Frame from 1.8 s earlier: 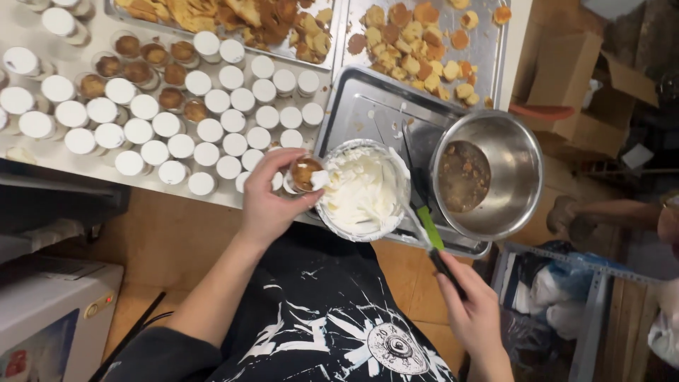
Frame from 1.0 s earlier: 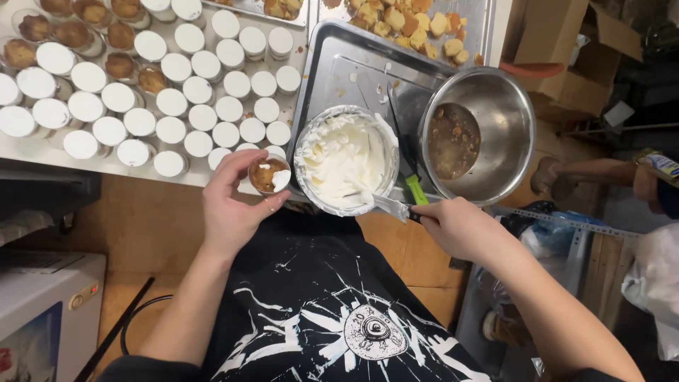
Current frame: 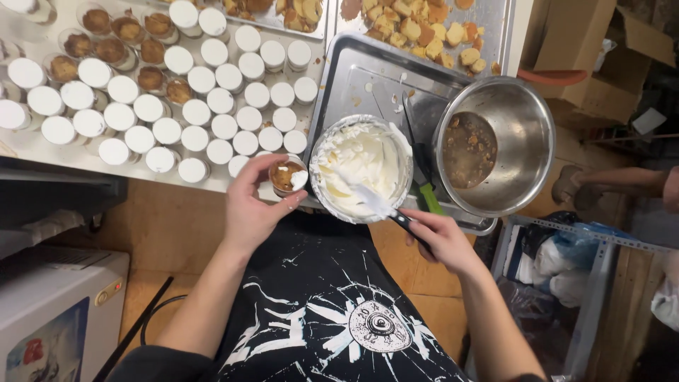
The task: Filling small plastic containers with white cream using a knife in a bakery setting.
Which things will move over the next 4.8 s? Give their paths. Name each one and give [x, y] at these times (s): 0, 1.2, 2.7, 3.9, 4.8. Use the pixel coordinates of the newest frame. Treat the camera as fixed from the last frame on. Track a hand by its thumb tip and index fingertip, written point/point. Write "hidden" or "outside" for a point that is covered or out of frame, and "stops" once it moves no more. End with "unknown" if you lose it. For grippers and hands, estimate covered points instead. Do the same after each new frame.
small clear plastic dessert cup: [287, 177] [358, 196] [347, 190] [360, 210] [356, 206]
black-handled knife: [390, 212] [421, 251] [427, 250] [437, 263] [439, 259]
left hand: [305, 195]/[287, 159] [362, 216]/[361, 175] [356, 210]/[348, 168] [362, 238]/[370, 188] [365, 230]/[360, 186]
right hand: [410, 229]/[396, 216] [464, 298]/[454, 272] [462, 310]/[456, 279] [478, 324]/[468, 292] [478, 319]/[469, 287]

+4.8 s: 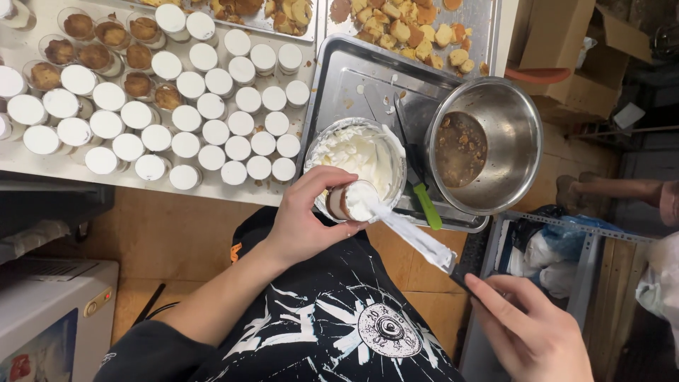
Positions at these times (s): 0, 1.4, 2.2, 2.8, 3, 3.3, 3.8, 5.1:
small clear plastic dessert cup: [352, 202] [287, 165] [346, 182] [353, 184] [352, 184] [356, 189] [360, 200] [337, 187]
black-handled knife: [435, 253] [386, 196] [418, 219] [406, 233] [409, 242] [429, 235] [400, 237] [402, 223]
left hand: [361, 226]/[355, 182] [304, 184]/[280, 150] [354, 206]/[343, 164] [360, 209]/[350, 163] [357, 208]/[349, 163] [361, 215]/[354, 167] [363, 228]/[368, 181] [312, 163]/[341, 165]
right hand: [475, 310]/[466, 278] [403, 217]/[401, 197] [429, 260]/[434, 232] [431, 276]/[434, 256] [439, 286]/[441, 265] [447, 282]/[455, 258] [423, 282]/[427, 255] [422, 267]/[431, 245]

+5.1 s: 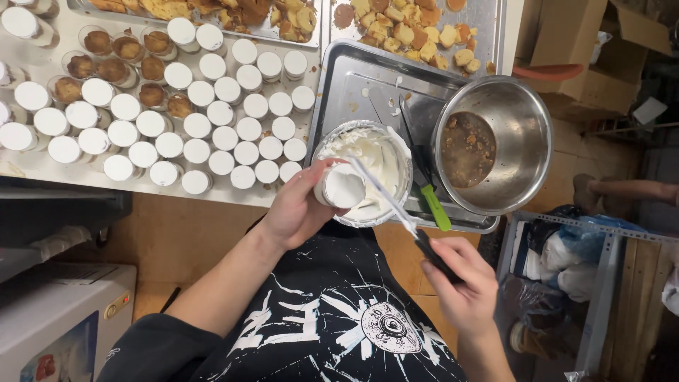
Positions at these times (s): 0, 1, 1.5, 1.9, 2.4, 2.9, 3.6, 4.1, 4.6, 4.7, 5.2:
small clear plastic dessert cup: [341, 186] [344, 188] [311, 175] [303, 174] [340, 203] [328, 211] [343, 186] [340, 179] stops
black-handled knife: [406, 221] [396, 212] [407, 211] [422, 257] [389, 211] [387, 218] [390, 200] [382, 186] [373, 188] [378, 187] [371, 197]
left hand: [316, 163]/[344, 165] [323, 164]/[348, 174] [291, 154]/[317, 161] [283, 154]/[310, 161] [338, 174]/[349, 191] [331, 186]/[338, 205] [320, 164]/[340, 172] [315, 165]/[336, 158] [312, 165]/[331, 152] [310, 165]/[329, 152] [312, 154]/[339, 152]
right hand: [427, 265]/[435, 241] [408, 259]/[413, 233] [421, 246]/[422, 226] [435, 290]/[433, 271] [410, 259]/[409, 227] [417, 263]/[408, 232] [411, 246]/[406, 215] [401, 232]/[395, 204] [394, 229]/[386, 202] [402, 231]/[394, 202] [388, 238]/[390, 219]

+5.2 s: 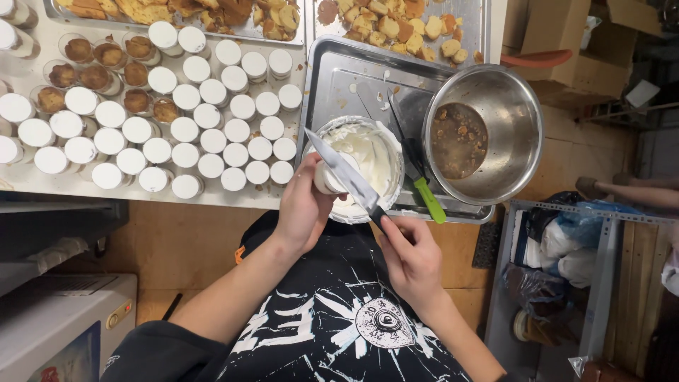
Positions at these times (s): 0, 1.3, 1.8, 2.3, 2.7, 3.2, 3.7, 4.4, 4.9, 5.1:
small clear plastic dessert cup: [334, 175] [344, 171] [348, 181] [351, 183] [308, 149] [351, 182] [313, 152] [342, 171] stops
black-handled knife: [365, 197] [375, 201] [389, 200] [366, 212] [396, 236] [379, 189] [416, 200] [385, 197] [375, 203] [369, 229]
left hand: [305, 157]/[332, 153] [317, 163]/[334, 152] [319, 164]/[346, 162] [328, 161]/[360, 163] [290, 135]/[322, 141] [325, 158]/[354, 160] [283, 135]/[313, 133] [311, 159]/[335, 149] stops
right hand: [384, 237]/[385, 219] [383, 246]/[388, 216] [409, 249]/[404, 215] [398, 245]/[378, 222] [424, 270]/[408, 245] [387, 224]/[398, 206] [409, 245]/[418, 222] [394, 231]/[399, 201] [387, 240]/[387, 213] [385, 259]/[384, 228]

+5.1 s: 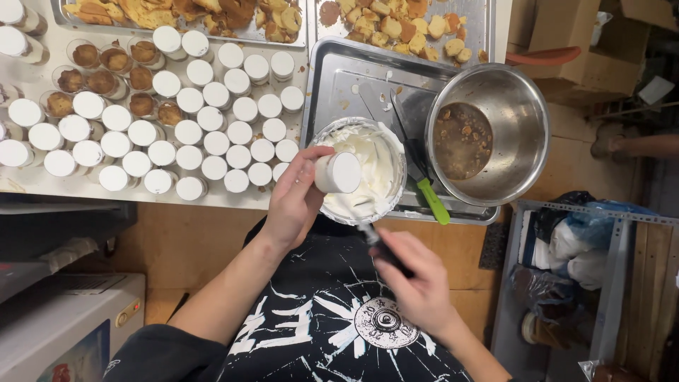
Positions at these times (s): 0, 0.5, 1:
small clear plastic dessert cup: [338, 173] [325, 179] [290, 192]
black-handled knife: [367, 230] [404, 200] [390, 210]
left hand: [307, 161]/[331, 151] [311, 191]/[320, 164] [309, 210]/[297, 178]
right hand: [383, 261]/[382, 229] [421, 241]/[417, 213] [405, 239]/[399, 224]

